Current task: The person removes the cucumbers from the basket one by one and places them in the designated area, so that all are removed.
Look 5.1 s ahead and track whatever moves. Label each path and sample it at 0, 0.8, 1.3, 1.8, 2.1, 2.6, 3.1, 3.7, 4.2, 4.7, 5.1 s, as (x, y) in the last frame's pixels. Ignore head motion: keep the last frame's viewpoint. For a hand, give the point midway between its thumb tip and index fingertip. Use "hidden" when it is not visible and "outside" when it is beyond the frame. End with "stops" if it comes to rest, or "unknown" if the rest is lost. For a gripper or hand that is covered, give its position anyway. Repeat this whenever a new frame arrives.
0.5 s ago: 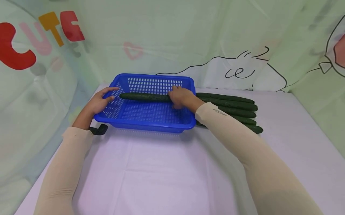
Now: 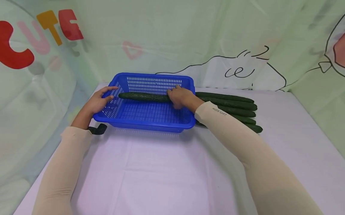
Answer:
dark green cucumber: (152, 97) (151, 99) (151, 99) (151, 95) (151, 94) (151, 95) (151, 96) (151, 95) (153, 91) (153, 86) (152, 86)
right hand: (179, 99) (177, 101) (178, 98) (177, 93) (176, 94) (169, 95) (167, 99) (167, 95) (168, 90) (172, 85) (173, 86)

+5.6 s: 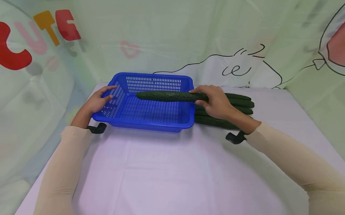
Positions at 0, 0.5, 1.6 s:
dark green cucumber: (174, 97) (231, 110) (221, 129)
right hand: (201, 97) (260, 117) (246, 131)

